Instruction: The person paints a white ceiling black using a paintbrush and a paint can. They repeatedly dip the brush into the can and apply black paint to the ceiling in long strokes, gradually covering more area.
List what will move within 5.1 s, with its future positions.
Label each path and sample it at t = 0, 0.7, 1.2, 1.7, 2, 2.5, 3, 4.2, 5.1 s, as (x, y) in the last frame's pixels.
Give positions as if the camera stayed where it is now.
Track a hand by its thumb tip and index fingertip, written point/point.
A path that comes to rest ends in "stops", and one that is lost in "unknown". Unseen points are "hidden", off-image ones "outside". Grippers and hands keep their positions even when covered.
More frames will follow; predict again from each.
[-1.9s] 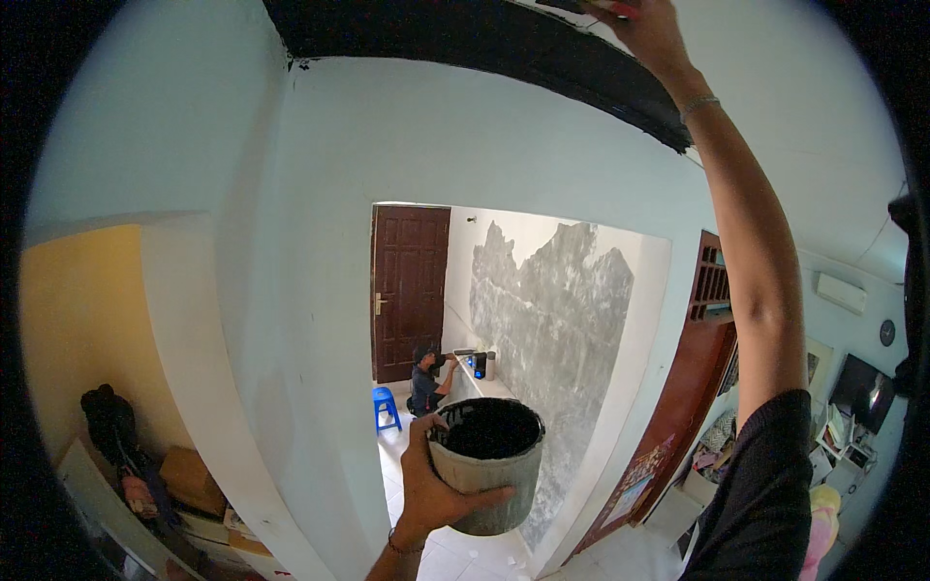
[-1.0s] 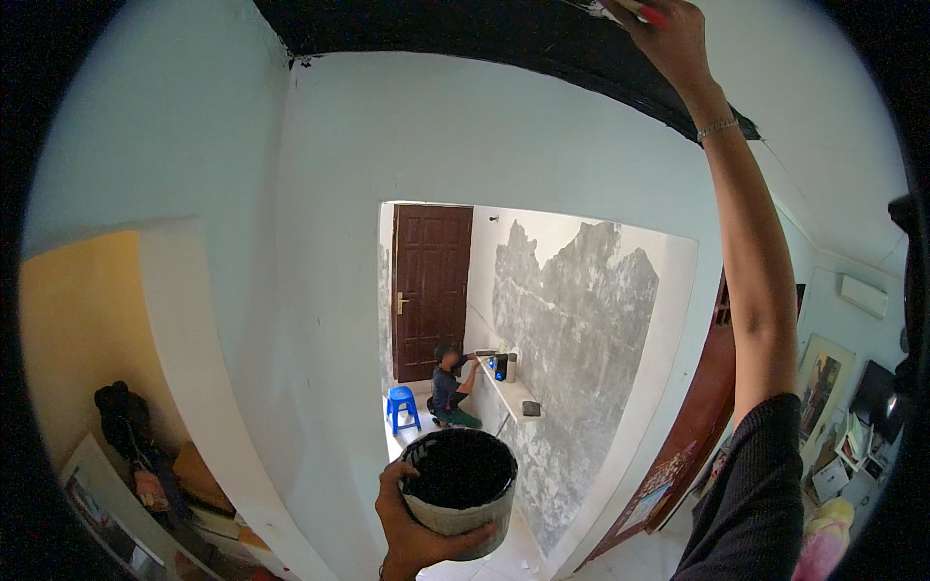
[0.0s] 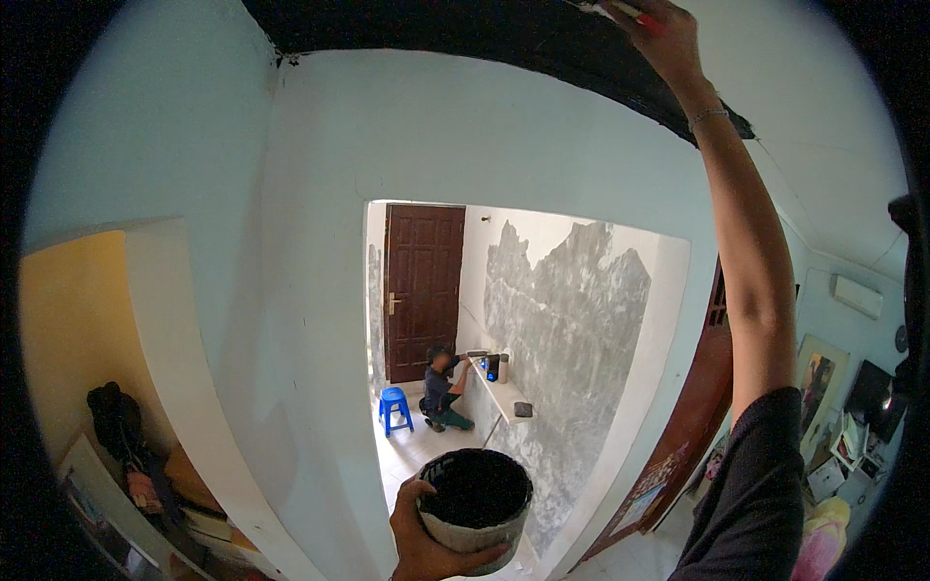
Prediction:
gray paint can: (474, 510) (481, 512) (482, 512) (478, 512) (473, 520) (470, 528) (473, 532) (463, 544) hidden
paintbrush with red-tipped handle: (612, 7) (612, 11) (616, 19) (650, 4) outside outside outside outside (426, 483)
left hand: (510, 549)/(436, 483) (507, 550)/(435, 488) (510, 548)/(441, 489) (512, 549)/(439, 486) (508, 552)/(437, 492) (509, 559)/(441, 499) (499, 567)/(436, 503) outside/(423, 523) unknown
right hand: (601, 5)/outside (602, 12)/(610, 7) (602, 9)/(610, 5) outside outside outside outside outside (461, 502)/(454, 485)

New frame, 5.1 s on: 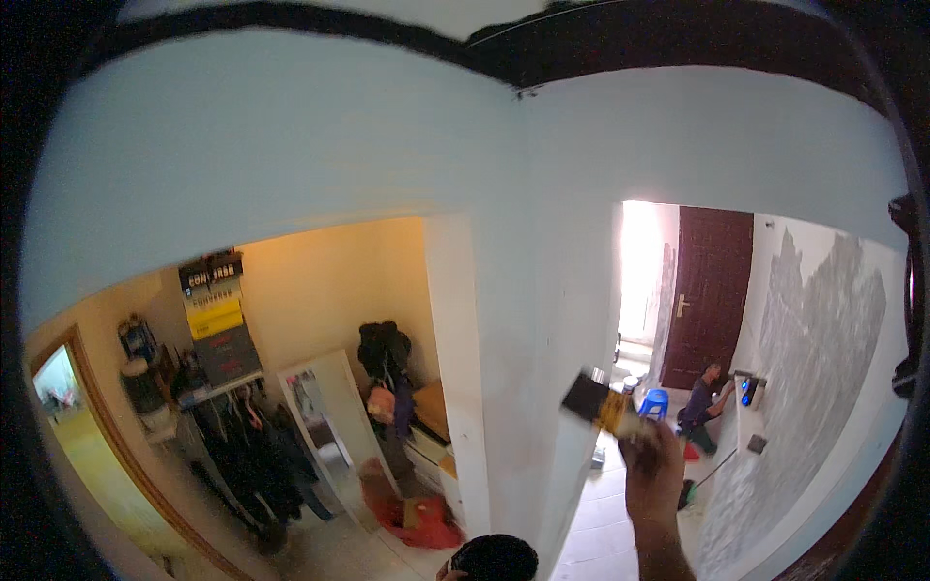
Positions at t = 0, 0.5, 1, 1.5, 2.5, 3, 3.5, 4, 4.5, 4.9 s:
paintbrush with red-tipped handle: (616, 414) (722, 34) (718, 10) outside outside outside hidden hidden hidden hidden
right hand: (632, 438)/(636, 426) (717, 21)/(715, 27) outside/(704, 1) outside unknown

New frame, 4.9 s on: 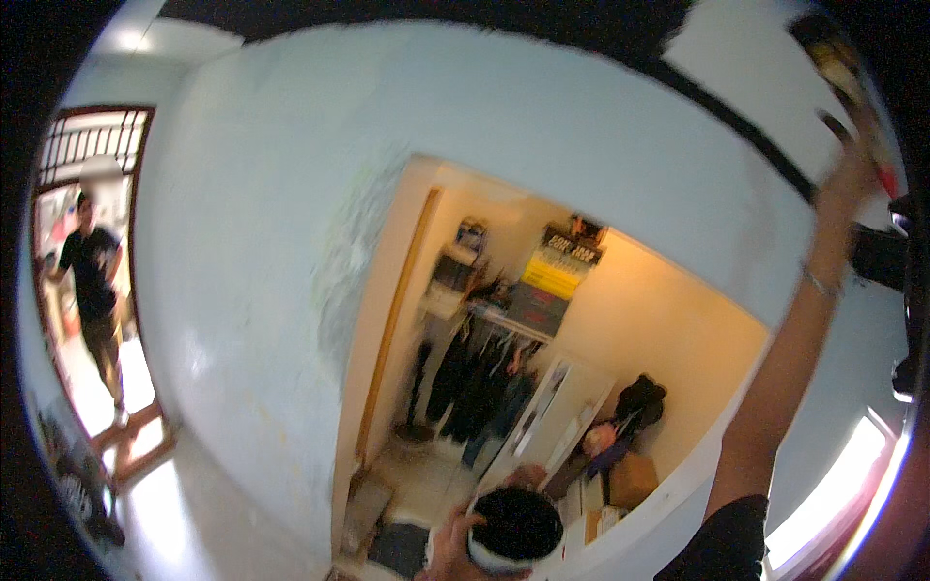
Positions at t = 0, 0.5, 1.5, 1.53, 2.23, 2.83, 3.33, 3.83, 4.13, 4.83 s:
gray paint can: hidden (480, 517) (521, 524) (519, 524) (448, 560) (451, 573) (509, 547) (537, 544) (547, 548) (545, 552)
paintbrush with red-tipped handle: (847, 90) (555, 495) (544, 499) (545, 497) (519, 533) (517, 550) (582, 512) (611, 538) (621, 537) (615, 526)
right hand: (840, 113)/(850, 92) (558, 489)/(571, 477) (530, 508)/(543, 503) (530, 508)/(543, 503) (528, 530)/(537, 509) (527, 533)/(530, 515) (567, 527)/(571, 513) (608, 553)/(611, 540) (619, 543)/(626, 531) (608, 528)/(610, 516)

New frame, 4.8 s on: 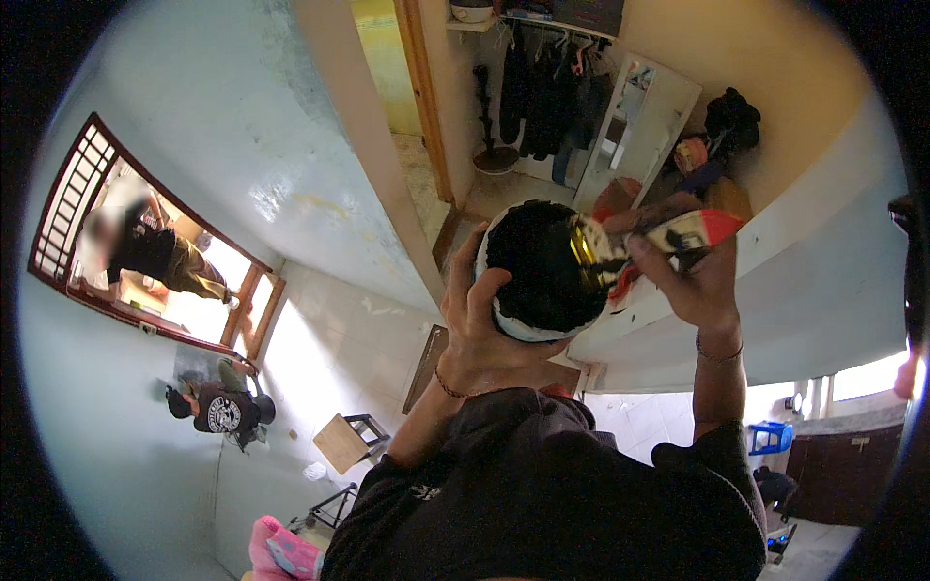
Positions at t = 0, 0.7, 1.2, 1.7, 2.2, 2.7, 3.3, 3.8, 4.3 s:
gray paint can: (541, 272) (458, 209) (436, 207) (410, 204) (414, 196) (481, 218) (512, 204) (499, 154) (506, 204)
paintbrush with red-tipped handle: (635, 244) (547, 180) (519, 202) (480, 194) (477, 186) (550, 225) (632, 207) (651, 139) hidden
left hand: (568, 322)/(509, 266) (491, 258)/(426, 198) (459, 250)/(404, 190) (441, 241)/(381, 188) (413, 234)/(362, 175) (467, 254)/(437, 174) (512, 263)/(490, 157) (514, 217)/(469, 96) (519, 245)/(489, 146)
right hand: (624, 245)/(627, 226) (550, 175)/(561, 154) (517, 200)/(539, 179) (456, 205)/(473, 192) (453, 189)/(472, 185) (525, 222)/(548, 220) (644, 189)/(656, 189) (693, 127)/(687, 128) unknown

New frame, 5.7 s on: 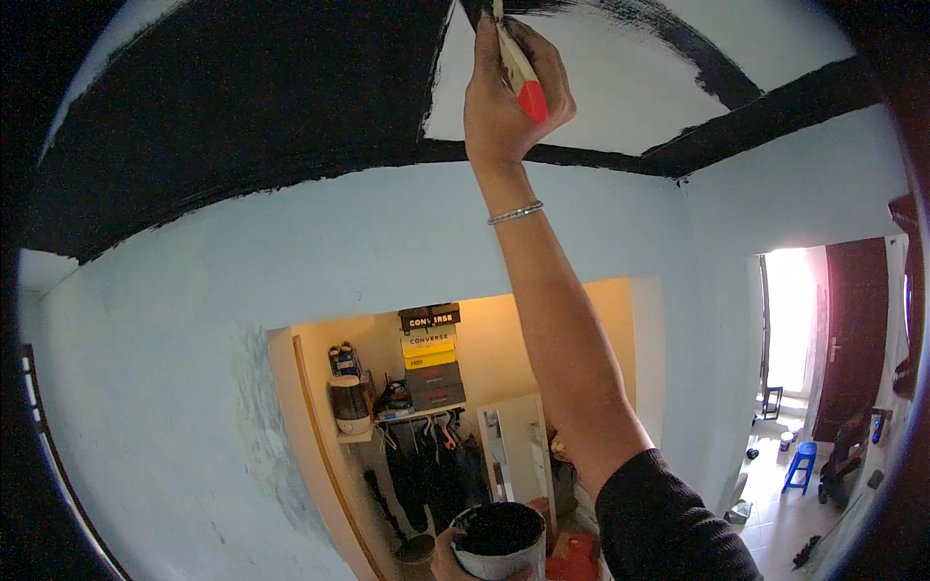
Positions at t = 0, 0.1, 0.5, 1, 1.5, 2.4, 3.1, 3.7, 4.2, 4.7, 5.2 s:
gray paint can: (498, 542) (503, 538) (511, 539) (512, 538) (524, 525) (539, 515) (552, 507) (562, 499) (595, 494) (592, 490) (587, 492)
paintbrush with red-tipped handle: (510, 51) (512, 41) (521, 28) (573, 25) (639, 50) (693, 82) (589, 50) (563, 30) (635, 38) (654, 45) (657, 55)
left hand: (524, 574)/(466, 520) (522, 576)/(465, 521) (527, 574)/(466, 519) (533, 576)/(475, 515) (540, 570)/(480, 508) (555, 549)/(494, 500) unknown
right hand: (474, 26)/(499, 29) (491, 28)/(511, 29) (517, 5)/(533, 11) (557, 7)/(569, 14) (625, 30)/(637, 40) (689, 63)/(689, 76) (593, 45)/(603, 43) (549, 36)/(559, 28) (626, 19)/(634, 21) (633, 22)/(635, 29) (645, 39)/(649, 40)

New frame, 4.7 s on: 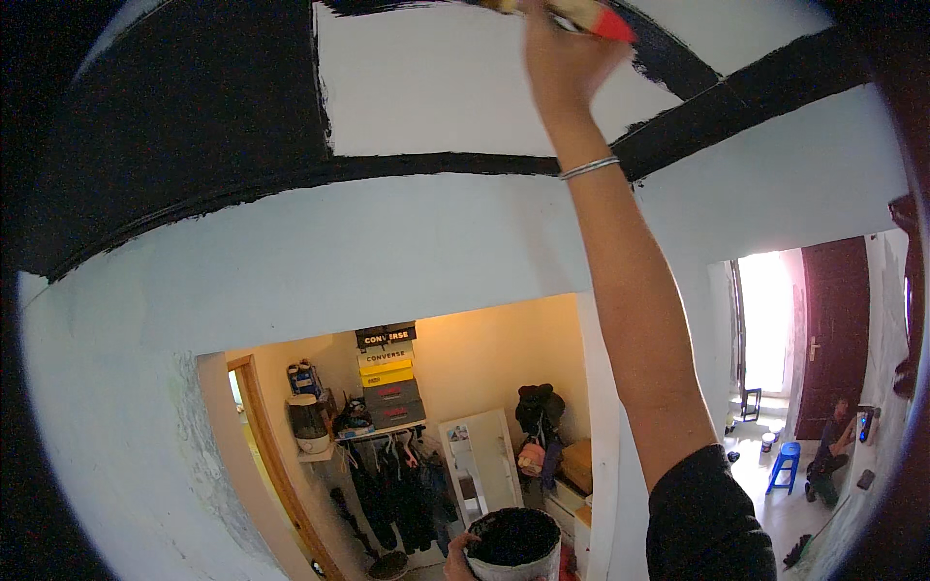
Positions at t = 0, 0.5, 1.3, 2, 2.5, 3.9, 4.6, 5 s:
gray paint can: (513, 546) (510, 545) (518, 545) (490, 555) (491, 552) (508, 548) (483, 563) (451, 571)
paintbrush with red-tipped handle: (564, 10) (578, 27) (657, 69) (558, 66) (631, 64) (632, 76) (311, 67) (467, 50)
left hand: outside/(474, 525) (510, 576)/(436, 524) outside/(464, 528) outside/(419, 531) outside/(454, 530) outside/(469, 529) outside/(440, 553) outside/(421, 559)
right hand: outside (559, 9)/(568, 11) (643, 51)/(648, 62) (554, 39)/(564, 39) (604, 41)/(614, 46) (603, 59)/(621, 56) (323, 31)/(331, 28) (414, 1)/(423, 6)

